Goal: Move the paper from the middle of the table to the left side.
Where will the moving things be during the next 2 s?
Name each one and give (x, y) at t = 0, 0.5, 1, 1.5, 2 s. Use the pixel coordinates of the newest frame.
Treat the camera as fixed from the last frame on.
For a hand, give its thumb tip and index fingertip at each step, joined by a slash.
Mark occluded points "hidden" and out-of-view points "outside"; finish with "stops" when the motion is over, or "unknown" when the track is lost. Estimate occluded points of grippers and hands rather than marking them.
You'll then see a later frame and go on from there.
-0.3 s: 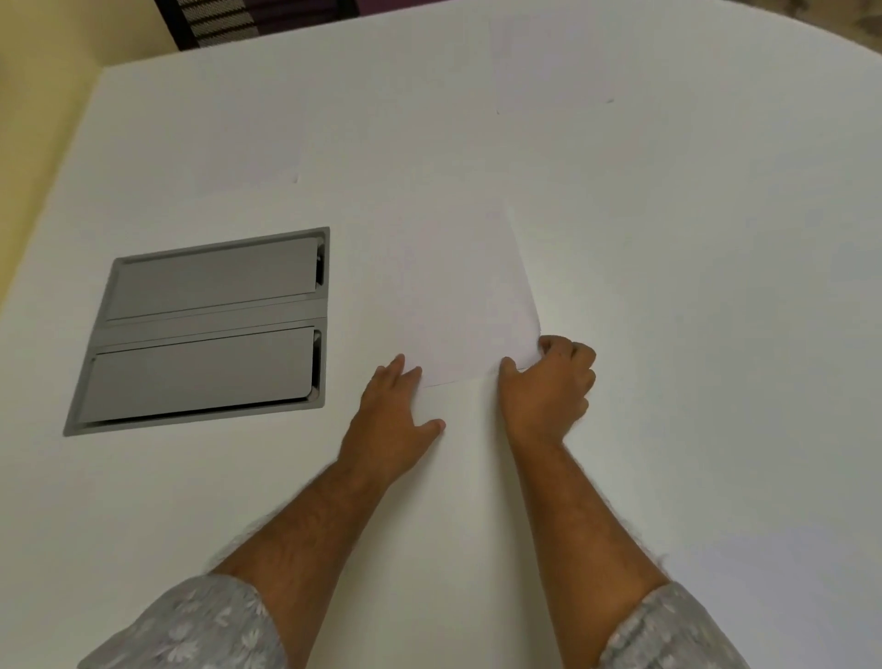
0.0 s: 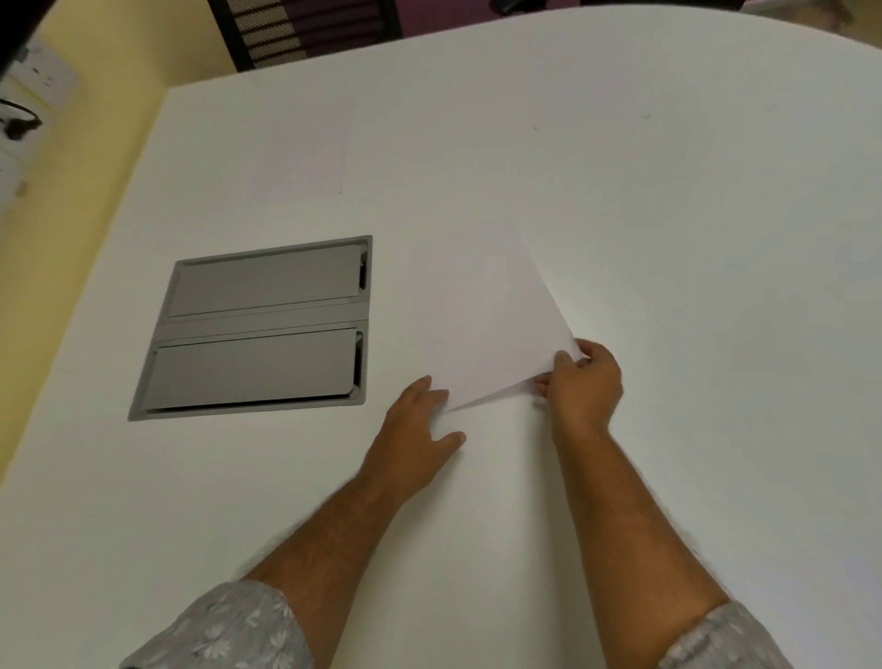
white sheet of paper: (485, 314) (363, 462) (176, 642) outside outside
left hand: (460, 430)/(444, 388) (304, 532)/(305, 529) outside outside outside
right hand: (567, 361)/(573, 348) (424, 567)/(423, 557) outside outside outside

